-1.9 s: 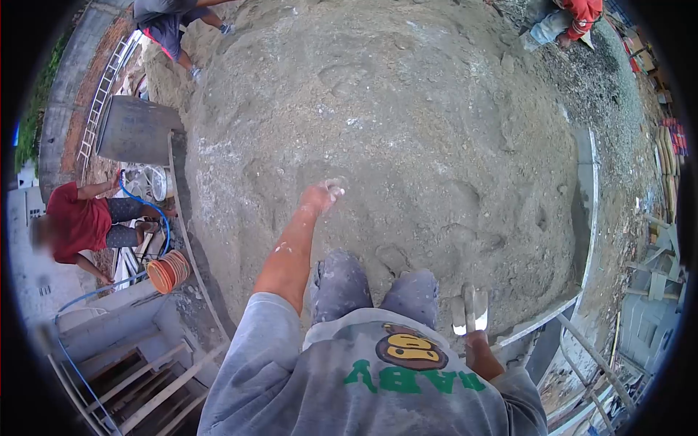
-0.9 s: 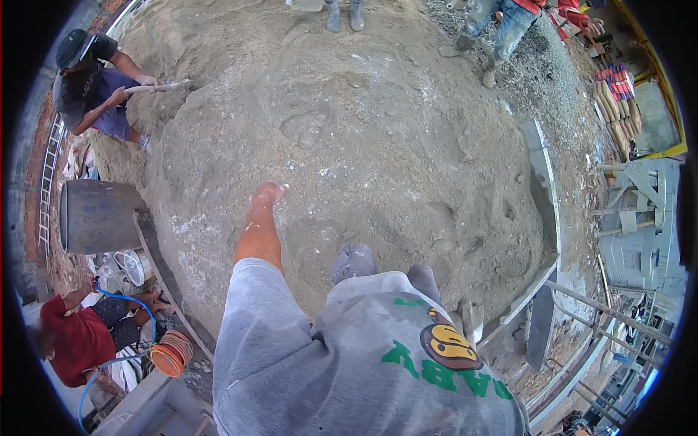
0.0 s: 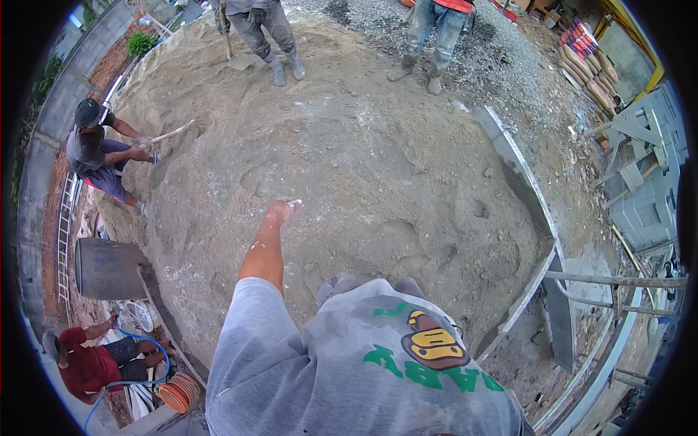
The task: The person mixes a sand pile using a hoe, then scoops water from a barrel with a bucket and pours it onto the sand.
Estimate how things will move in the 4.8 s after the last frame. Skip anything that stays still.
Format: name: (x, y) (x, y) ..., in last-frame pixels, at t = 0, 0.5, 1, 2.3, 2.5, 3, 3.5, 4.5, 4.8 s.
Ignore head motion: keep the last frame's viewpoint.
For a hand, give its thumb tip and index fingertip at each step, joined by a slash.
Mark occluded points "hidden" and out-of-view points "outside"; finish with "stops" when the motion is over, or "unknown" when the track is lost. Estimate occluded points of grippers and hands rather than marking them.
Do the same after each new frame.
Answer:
wooden-handled hoe: (466, 312) (484, 301) hidden hidden hidden hidden hidden (502, 137) (467, 105)
left hand: (302, 202)/(291, 203) (322, 169)/(309, 170) (401, 236)/(392, 246) (375, 151)/(374, 156) (355, 177)/(355, 182) (384, 202)/(382, 210) (442, 172)/(439, 181) (352, 194)/(353, 199) (367, 218)/(370, 223)
right hand: (447, 352)/(451, 353) (478, 333)/(479, 332) (476, 346)/(476, 347) (523, 293)/(524, 295) (528, 268)/(529, 269) unknown

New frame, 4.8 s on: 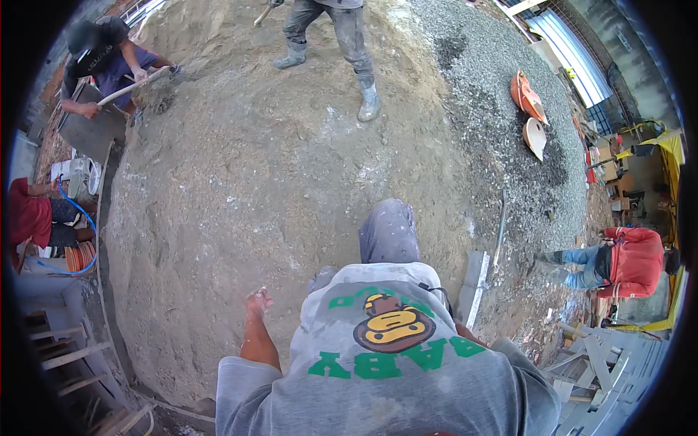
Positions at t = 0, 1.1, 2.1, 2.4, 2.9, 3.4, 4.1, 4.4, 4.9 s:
wooden-handled hoe: (456, 256) (439, 107) (377, 171) (370, 201) (418, 115) (408, 143) (381, 191) (386, 190) (377, 105)
left hand: (264, 288)/(266, 291) (450, 114)/(448, 121) (378, 201)/(370, 206) (372, 255)/(364, 257) (406, 140)/(401, 140) (390, 152)/(387, 149) (371, 226)/(366, 227) (388, 253)/(376, 257) (377, 117)/(371, 125)
right hand: (452, 337)/(455, 335) (431, 102)/(432, 104) (378, 162)/(378, 163) (366, 183)/(367, 185) (425, 102)/(425, 104) (416, 140)/(415, 143) (380, 181)/(382, 185) (382, 167)/(382, 172) (380, 95)/(380, 97)

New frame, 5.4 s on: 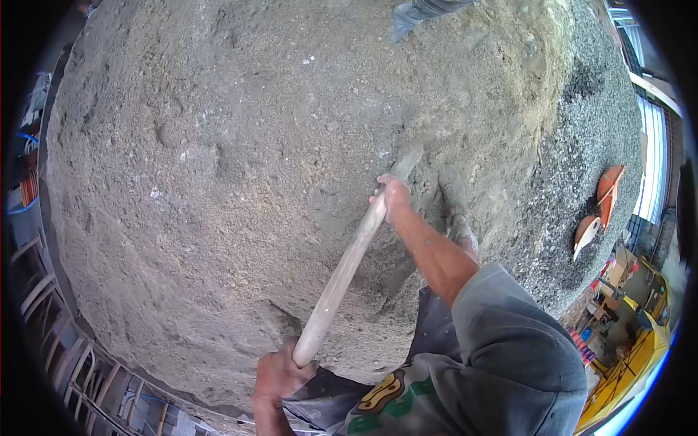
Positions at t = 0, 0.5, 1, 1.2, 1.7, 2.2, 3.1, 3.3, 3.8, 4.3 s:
wooden-handled hoe: (365, 234) (444, 201) (378, 145) (330, 215) (393, 267) (409, 159) (461, 204) (443, 192) (348, 314) (382, 342)
left hand: (314, 363)/(295, 354) (396, 316)/(376, 306) (338, 252)/(320, 241) (281, 342)/(267, 330) (333, 372)/(318, 365) (384, 260)/(368, 257) (409, 297)/(390, 283) (404, 247)/(391, 238) (283, 395)/(278, 388) (327, 421)/(311, 412)
right hand: (380, 180)/(381, 181) (462, 153)/(461, 153) (393, 96)/(393, 98) (349, 159)/(348, 164) (420, 223)/(420, 222) (412, 119)/(413, 121) (486, 164)/(481, 167) (467, 157)/(462, 160) (389, 252)/(387, 254) (429, 263)/(422, 259)

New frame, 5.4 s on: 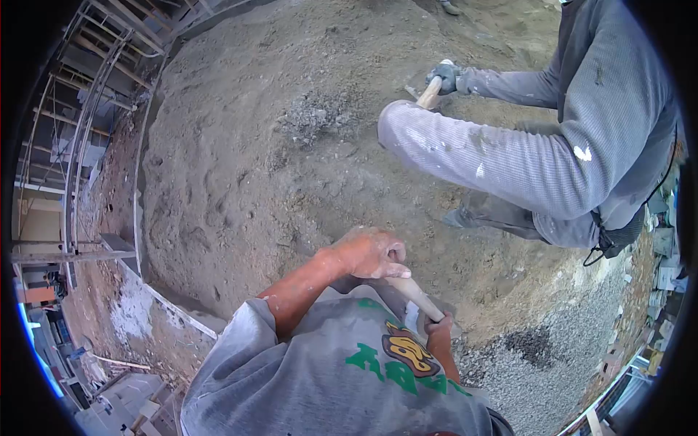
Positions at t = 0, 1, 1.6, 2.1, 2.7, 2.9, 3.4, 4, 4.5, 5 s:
wooden-handled hoe: (421, 301) (374, 252) (348, 258) (263, 297) (421, 213) (495, 215) (498, 227) (500, 241) (511, 245) (511, 240)
left hand: (405, 273)/(395, 258) (369, 301)/(365, 296) (333, 281)/(337, 281) (242, 329)/(249, 327) (328, 294)/(328, 290) (362, 329)/(359, 328) (379, 307)/(374, 304) (409, 352)/(405, 350) (436, 343)/(431, 341) (458, 311)/(450, 309)
right hand: (447, 309)/(439, 306) (377, 229)/(379, 231) (356, 244)/(358, 244) (276, 276)/(277, 278) (399, 201)/(404, 201) (483, 220)/(485, 218) (512, 241)/(516, 238) (522, 254)/(522, 247) (512, 246)/(512, 236) (513, 238)/(514, 233)

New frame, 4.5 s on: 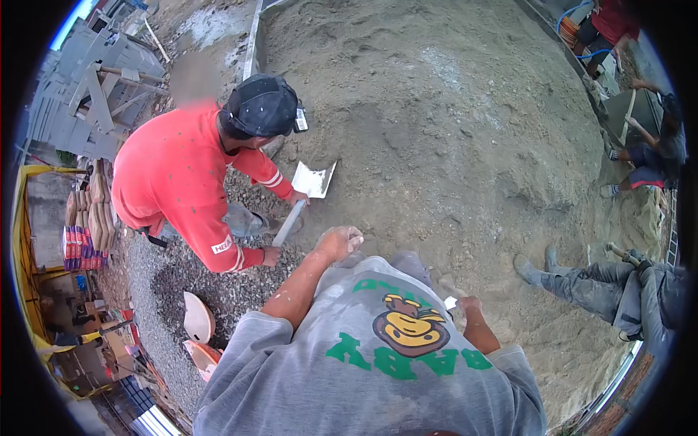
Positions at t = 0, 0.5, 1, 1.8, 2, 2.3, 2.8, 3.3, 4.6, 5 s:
wooden-handled hoe: (456, 305) (462, 300) (473, 301) (477, 308) (475, 303) (479, 302) (476, 303) stops
left hand: (360, 240)/(357, 238) (404, 242)/(400, 238) (414, 253)/(409, 248) (423, 257)/(417, 253) (419, 257)/(414, 254) (417, 255)/(414, 251) (420, 254)/(416, 251) (423, 259)/(418, 255) (424, 253)/(419, 250) (420, 258)/(416, 254)
right hand: (457, 306)/(463, 304) (466, 300)/(469, 302) (480, 297)/(480, 299) (481, 297)/(482, 299) (478, 295)/(479, 298) (482, 296)/(481, 299) (480, 296)/(482, 300) (476, 297)/(479, 299) (479, 297)/(484, 297) (480, 293)/(480, 295)

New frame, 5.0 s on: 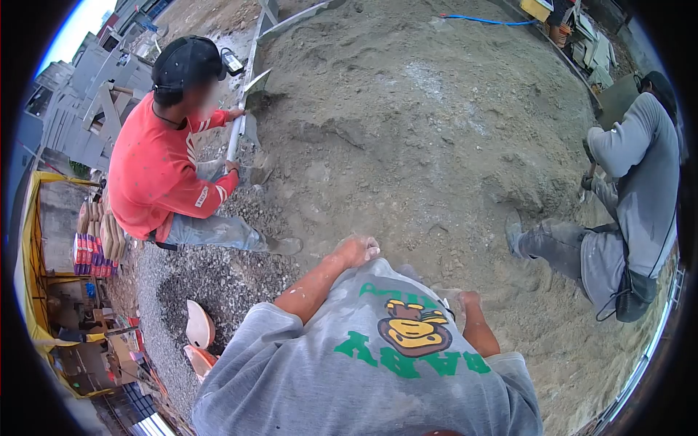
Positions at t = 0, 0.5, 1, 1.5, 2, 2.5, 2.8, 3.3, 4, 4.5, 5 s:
wooden-handled hoe: (454, 303) (457, 304) (456, 302) (456, 300) (455, 301) (454, 307) (453, 307) (450, 301) (436, 307) (432, 310) (431, 309)
left hand: (376, 251)/(374, 249) (376, 253)/(374, 251) (377, 250)/(375, 248) (379, 247)/(377, 246) (378, 251)/(377, 247) (377, 261)/(375, 259) (376, 257)/(375, 256) (368, 242)/(368, 240) (350, 251)/(349, 249) (341, 263)/(341, 261) (337, 261)/(337, 260)
right hand: (461, 296)/(462, 299) (459, 296)/(463, 298) (461, 296)/(464, 298) (463, 294)/(464, 297) (461, 295)/(466, 296) (458, 298)/(463, 301) (454, 299)/(460, 301) (451, 292)/(455, 295) (435, 293)/(441, 300) stops

